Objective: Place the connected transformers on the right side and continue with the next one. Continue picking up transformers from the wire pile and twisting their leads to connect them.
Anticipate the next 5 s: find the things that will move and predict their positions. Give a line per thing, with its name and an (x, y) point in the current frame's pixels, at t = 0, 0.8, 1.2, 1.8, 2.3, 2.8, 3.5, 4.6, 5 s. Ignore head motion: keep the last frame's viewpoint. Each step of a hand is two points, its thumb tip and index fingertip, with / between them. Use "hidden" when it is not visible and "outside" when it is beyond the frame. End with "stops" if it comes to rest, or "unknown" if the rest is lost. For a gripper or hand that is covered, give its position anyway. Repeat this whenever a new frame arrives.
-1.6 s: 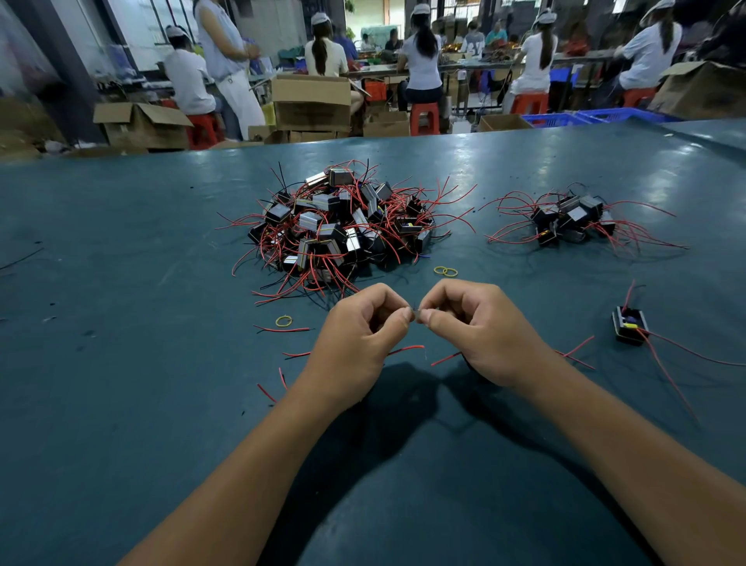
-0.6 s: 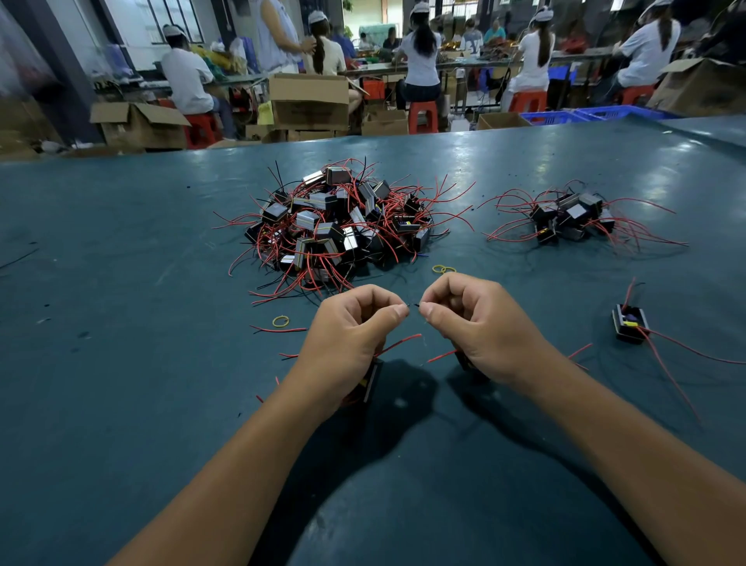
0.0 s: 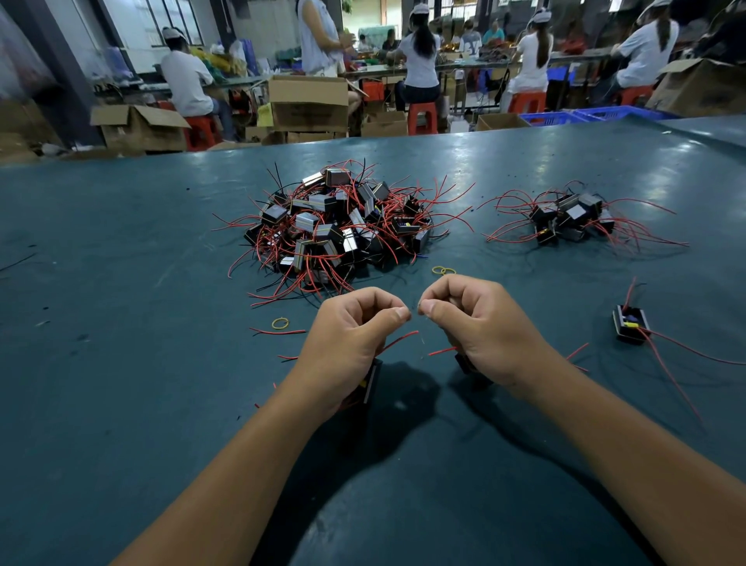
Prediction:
left hand: (405, 309)/(408, 321) (394, 285)/(397, 309) (412, 313)/(418, 332) (400, 341)/(414, 355) (407, 337)/(399, 346) (406, 331)/(406, 337) (404, 328)/(402, 337) (397, 326)/(400, 334) (404, 331)/(405, 341)
right hand: (421, 302)/(423, 313) (421, 305)/(423, 313) (430, 304)/(420, 296) (414, 345)/(391, 307) (413, 336)/(421, 339) (417, 327)/(417, 327) (419, 327)/(423, 340) (423, 320)/(422, 325) (425, 333)/(423, 342)

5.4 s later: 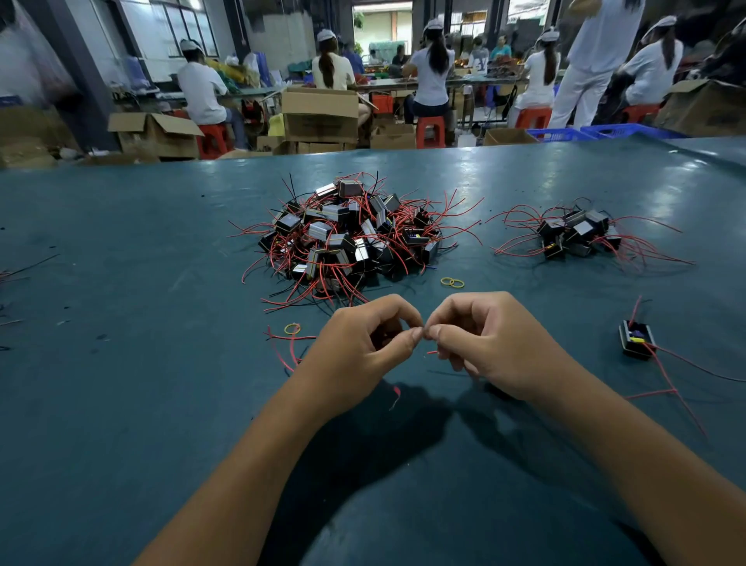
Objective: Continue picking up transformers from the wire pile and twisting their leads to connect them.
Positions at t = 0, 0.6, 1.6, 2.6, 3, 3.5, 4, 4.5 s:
left hand: (420, 331)/(418, 335) (407, 326)/(411, 339) (415, 331)/(415, 337) (417, 337)/(417, 346) (414, 328)/(414, 337) (413, 328)/(413, 339) (417, 325)/(413, 335) (409, 314)/(411, 321)
right hand: (429, 327)/(428, 338) (428, 334)/(425, 331) (429, 325)/(430, 332) (426, 348)/(431, 350) (429, 335)/(431, 335) (425, 332)/(430, 339) (438, 308)/(442, 318) (460, 320)/(473, 312)

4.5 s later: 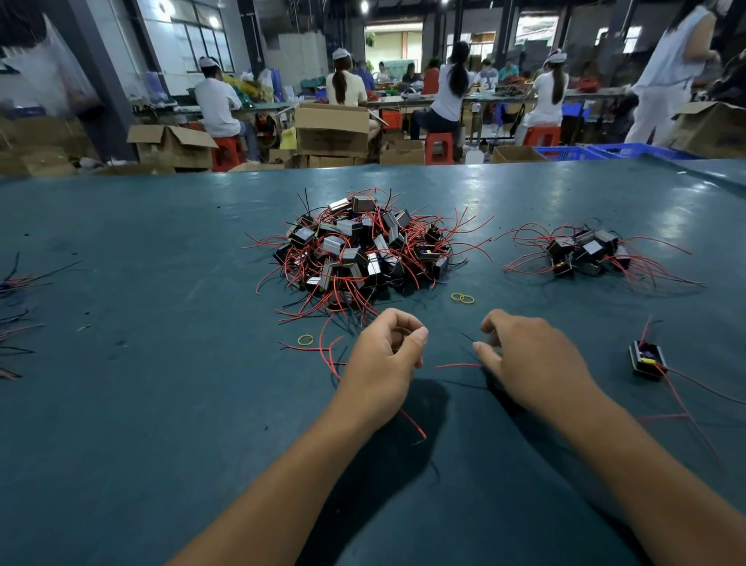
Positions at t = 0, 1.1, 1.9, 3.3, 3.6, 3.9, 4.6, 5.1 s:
small black transformer with red and black leads: hidden (497, 381) hidden (513, 391) (500, 397) (492, 400) (490, 401) (485, 395)
left hand: (422, 329)/(424, 335) (432, 335)/(427, 346) (438, 347)/(432, 354) (427, 343)/(434, 345) (404, 329)/(421, 332) (410, 334)/(410, 345) (415, 344)/(417, 351) (421, 343)/(421, 347)
right hand: (471, 335)/(484, 328) (445, 341)/(447, 348) (442, 350)/(450, 357) (456, 347)/(461, 355) (447, 340)/(446, 348) (443, 337)/(439, 343) (438, 341)/(433, 342) (437, 332)/(434, 339)

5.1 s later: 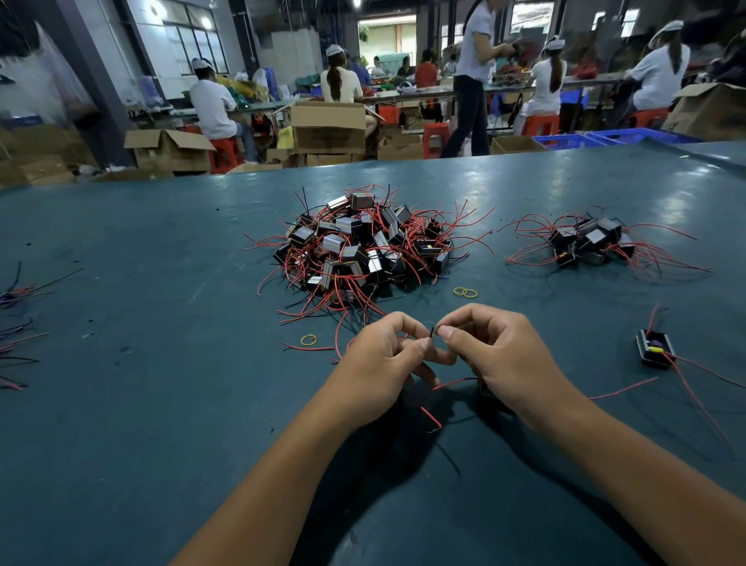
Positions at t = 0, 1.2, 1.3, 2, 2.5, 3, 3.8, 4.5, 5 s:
small black transformer with red and black leads: (491, 390) (474, 350) (474, 351) (468, 354) (472, 351) (466, 359) (465, 360) (478, 349) (477, 354)
left hand: (424, 340)/(424, 343) (431, 335)/(425, 338) (430, 332)/(422, 340) (411, 328)/(416, 338) (426, 348)/(425, 340) (427, 352)/(418, 362) (424, 352)/(423, 367) (429, 347)/(431, 338) (433, 344)/(426, 352)
right hand: (440, 328)/(437, 335) (431, 345)/(433, 350) (431, 346)/(433, 351) (434, 346)/(437, 351) (431, 348)/(433, 351) (432, 358)/(432, 356) (429, 359)/(429, 359) (434, 347)/(440, 353) (435, 351)/(438, 356)

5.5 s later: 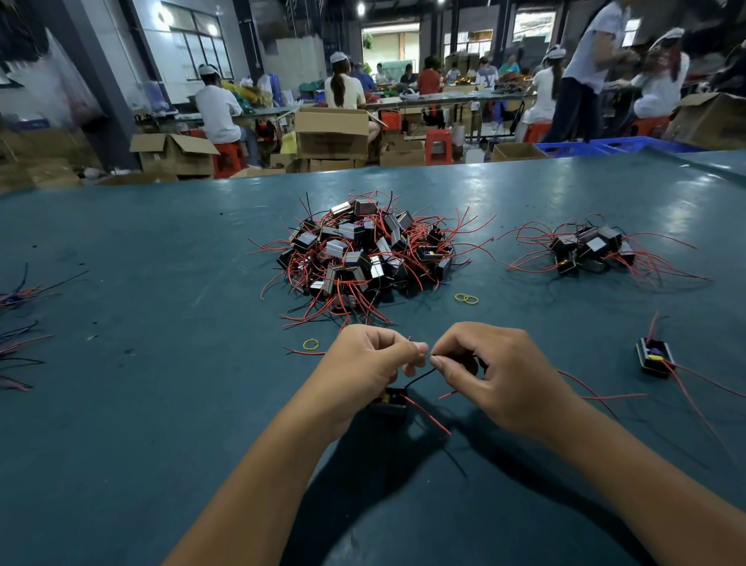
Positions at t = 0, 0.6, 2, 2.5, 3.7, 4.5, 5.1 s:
small black transformer with red and black leads: (389, 400) (393, 402) hidden hidden (397, 399) (402, 399) (406, 398)
small black transformer with red and black leads: (470, 363) (480, 355) (476, 355) (477, 355) (503, 388) hidden hidden
left hand: (427, 345)/(422, 366) (421, 350)/(433, 333) (433, 334)/(427, 354) (433, 334)/(423, 360) (431, 346)/(428, 358) (460, 408)/(460, 390) (430, 347)/(426, 360)
right hand: (435, 359)/(437, 365) (441, 350)/(447, 358) (436, 350)/(442, 358) (436, 350)/(442, 359) (447, 337)/(453, 347) (446, 360)/(433, 340) (458, 335)/(460, 344)

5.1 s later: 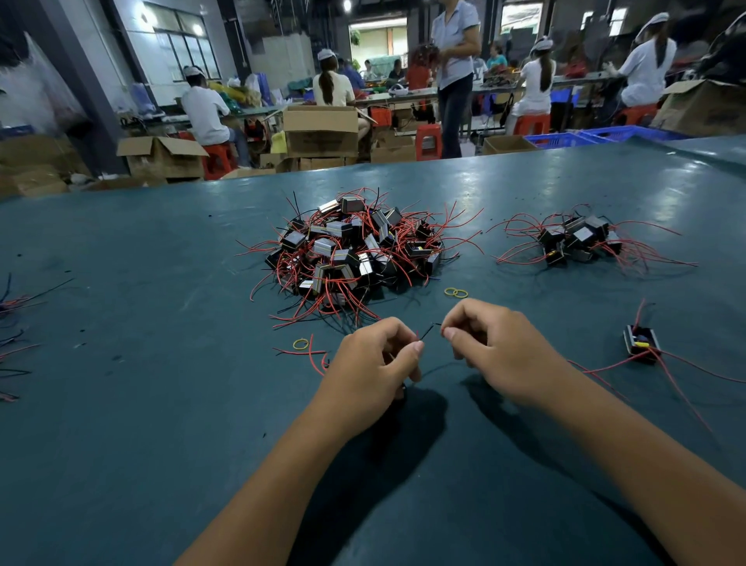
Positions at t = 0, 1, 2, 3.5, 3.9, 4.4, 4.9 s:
small black transformer with red and black leads: (395, 394) (396, 394) hidden (393, 396) (387, 400) (380, 404) (372, 406)
left hand: (417, 343)/(414, 355) (424, 338)/(421, 344) (422, 349)/(424, 348) (427, 354)/(426, 361) (423, 358)/(423, 362) (418, 365)/(424, 364) (412, 365)/(412, 374)
right hand: (445, 329)/(447, 338) (429, 335)/(429, 345) (439, 349)/(443, 362) (432, 328)/(447, 344) (432, 341)/(447, 348) (434, 343)/(439, 356) (436, 332)/(436, 340)

